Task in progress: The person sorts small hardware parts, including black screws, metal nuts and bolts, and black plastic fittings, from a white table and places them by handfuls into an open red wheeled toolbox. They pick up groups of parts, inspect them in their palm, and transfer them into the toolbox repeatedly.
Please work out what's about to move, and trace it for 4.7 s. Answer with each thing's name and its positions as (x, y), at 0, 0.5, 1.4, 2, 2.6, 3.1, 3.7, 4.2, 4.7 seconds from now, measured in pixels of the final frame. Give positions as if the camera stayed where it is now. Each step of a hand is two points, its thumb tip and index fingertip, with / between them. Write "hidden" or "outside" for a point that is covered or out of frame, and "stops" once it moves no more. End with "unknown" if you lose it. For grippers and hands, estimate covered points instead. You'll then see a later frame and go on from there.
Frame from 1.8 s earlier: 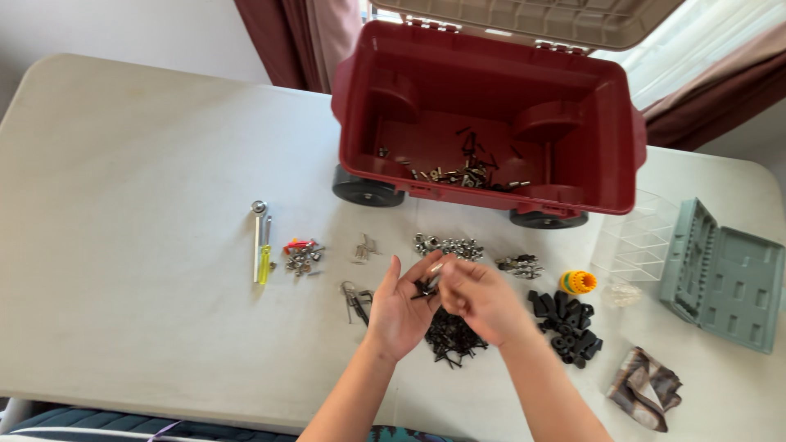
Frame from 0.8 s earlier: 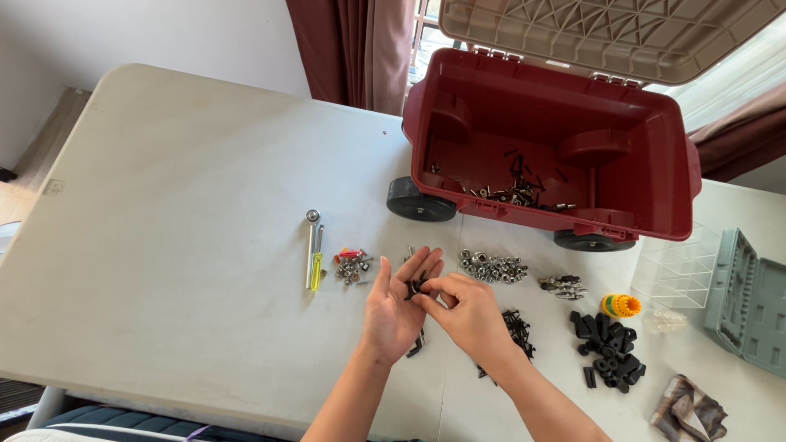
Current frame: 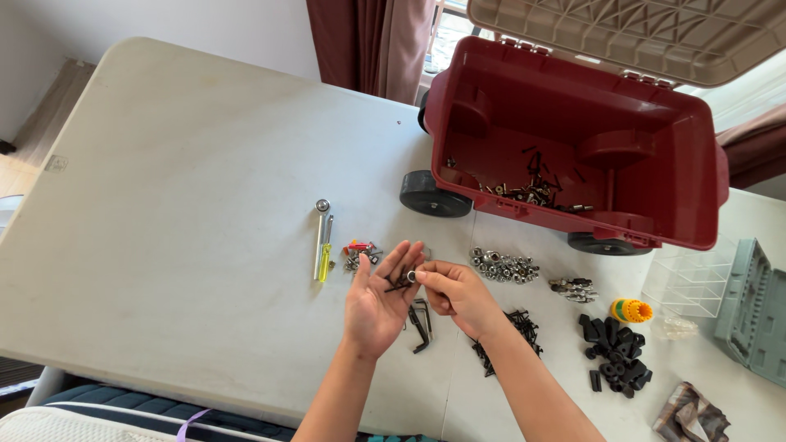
small bunch of black screws: (399, 282) (325, 275) (336, 279) (419, 308) (477, 326) hidden hidden hidden hidden
small metal socket: (411, 276) (376, 257) (374, 255) (374, 255) (374, 255) (374, 255) (374, 255) (374, 255) hidden
left hand: (360, 254)/(408, 242) (282, 263)/(321, 241) (293, 265)/(334, 244) (385, 281)/(421, 272) (458, 310)/(476, 299) (429, 310)/(431, 300) (424, 281)/(440, 272) (428, 281)/(448, 273) (447, 261)/(471, 261)
right hand: (423, 273)/(416, 279) (384, 255)/(383, 261) (378, 222)/(371, 219) (451, 277)/(430, 273) (490, 310)/(476, 303) (516, 312)/(500, 307) (526, 311)/(519, 303) (481, 331)/(481, 308) (541, 330)/(537, 303)

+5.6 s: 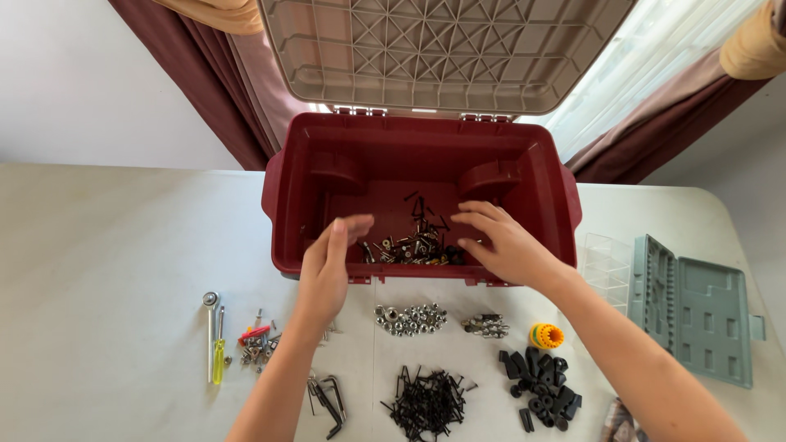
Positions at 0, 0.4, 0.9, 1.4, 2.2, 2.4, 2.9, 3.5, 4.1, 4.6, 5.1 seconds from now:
handful of mixed screws and bits: hidden hidden hidden hidden hidden hidden (448, 243) (454, 212) (445, 323) (464, 382) (477, 374)
left hand: (338, 222)/(367, 220) (378, 194)/(383, 193) (388, 218)/(382, 211) (386, 216)/(380, 213) (383, 213)/(379, 210) (384, 213)/(378, 210) (381, 211)/(376, 208) (377, 206)/(378, 188) (409, 290)/(435, 284) (443, 351)/(465, 345) (456, 348)/(479, 333)
right hand: (462, 243)/(453, 217) (436, 254)/(423, 220) (436, 268)/(420, 225) (428, 274)/(398, 257) (435, 265)/(408, 262) (430, 269)/(409, 261) (430, 246)/(422, 249) (436, 189)/(440, 206) (411, 310)/(406, 320) (453, 406)/(456, 403) (497, 375)/(483, 367)

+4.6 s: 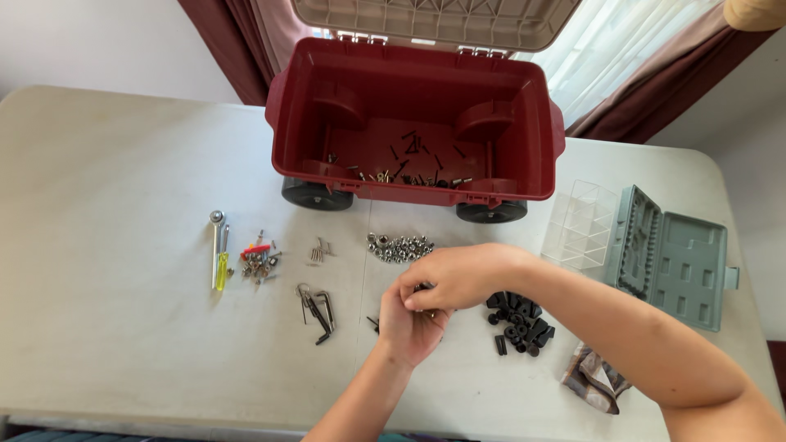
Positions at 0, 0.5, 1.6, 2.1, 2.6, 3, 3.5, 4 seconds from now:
handful of mixed screws and bits: (427, 295) (442, 293) (435, 287) (425, 284) (432, 284) (440, 279) (452, 286) (448, 288)
silver socket bit: hidden hidden (472, 262) (489, 253) (481, 254) hidden hidden hidden
left hand: (414, 273)/(434, 267) (426, 269)/(448, 255) (417, 269)/(441, 255) (406, 267)/(429, 248) (413, 265)/(437, 247) (428, 270)/(449, 243) (444, 269)/(473, 242) (426, 259)/(469, 246)
right hand: (411, 305)/(417, 309) (453, 278)/(442, 274) (477, 269)/(476, 261) (494, 254)/(488, 248) (487, 255)/(478, 247) (486, 246)/(483, 238) (447, 294)/(447, 284) (453, 304)/(437, 283)

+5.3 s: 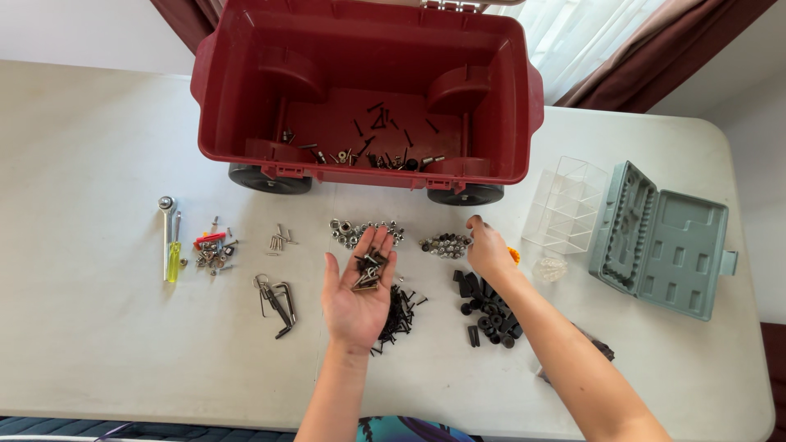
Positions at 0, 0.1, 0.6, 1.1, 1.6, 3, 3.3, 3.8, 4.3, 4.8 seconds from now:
handful of mixed screws and bits: (368, 270) (363, 272) (352, 284) (350, 296) (320, 316) (218, 321) (222, 314) (233, 307) (215, 305) (139, 329)
silver screw: hidden hidden hidden hidden (406, 278) (234, 302) hidden hidden hidden hidden
small dark screw: hidden hidden hidden hidden hidden hidden hidden (239, 290) (283, 269) (268, 251)
left hand: (327, 254)/(371, 231) (320, 255)/(365, 232) (307, 269)/(356, 243) (306, 277)/(356, 253) (282, 296)/(329, 279) (190, 304)/(221, 278) (195, 293)/(228, 268) (205, 286)/(239, 262) (189, 287)/(212, 262) (102, 317)/(125, 283)
right hand: (474, 243)/(469, 223) (468, 249)/(469, 225) (408, 292)/(393, 277) (412, 285)/(407, 279) (410, 285)/(409, 277) (233, 313)/(228, 294) (235, 310)/(223, 297) (250, 287)/(247, 285) (299, 261)/(289, 269) (265, 250)/(274, 251)

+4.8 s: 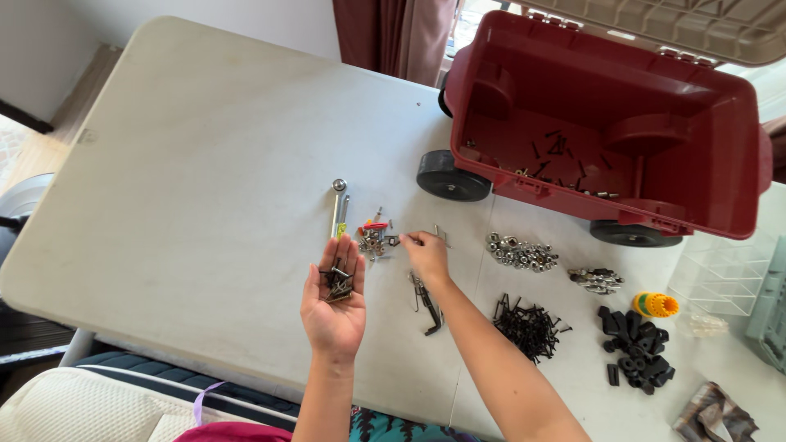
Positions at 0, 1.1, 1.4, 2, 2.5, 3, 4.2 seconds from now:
handful of mixed screws and bits: (336, 284) (399, 287) (407, 290) (412, 299) (376, 306) (352, 326) (404, 297)
silver screw: hidden (406, 271) (413, 273) (419, 284) (414, 263) (394, 229) hidden
left hand: (310, 266)/(332, 240) (381, 270)/(408, 243) (390, 273)/(417, 247) (396, 281)/(422, 258) (359, 289)/(380, 264) (332, 310)/(352, 282) (382, 272)/(417, 253)
right hand: (402, 236)/(405, 239) (415, 287)/(418, 280) (422, 289)/(424, 272) (430, 294)/(430, 287) (421, 263)/(421, 266) (394, 232)/(395, 239) (420, 301)/(411, 291)

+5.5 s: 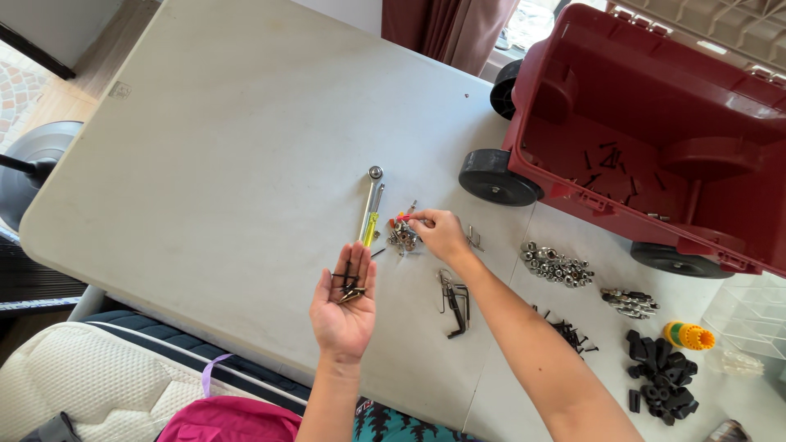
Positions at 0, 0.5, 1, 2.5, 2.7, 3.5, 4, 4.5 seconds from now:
handful of mixed screws and bits: (349, 287) (349, 283) (373, 281) (562, 329) (582, 336) (594, 350) (575, 344) (573, 352)
dark metal bit: hidden hidden hidden (597, 326) (611, 329) (608, 338) (623, 332) (620, 356)
left hand: (324, 270)/(347, 247) (322, 265)/(349, 241) (340, 258)/(378, 237) (543, 301)/(582, 289) (562, 306)/(602, 297) (572, 323)/(606, 311) (557, 322)/(584, 308) (559, 332)/(581, 315)
right hand: (411, 223)/(412, 219) (380, 261)/(376, 253) (414, 275)/(410, 275) (576, 329)/(577, 300) (586, 330)/(589, 306) (585, 339)/(585, 329) (627, 337)/(618, 328) (610, 331)/(598, 336)

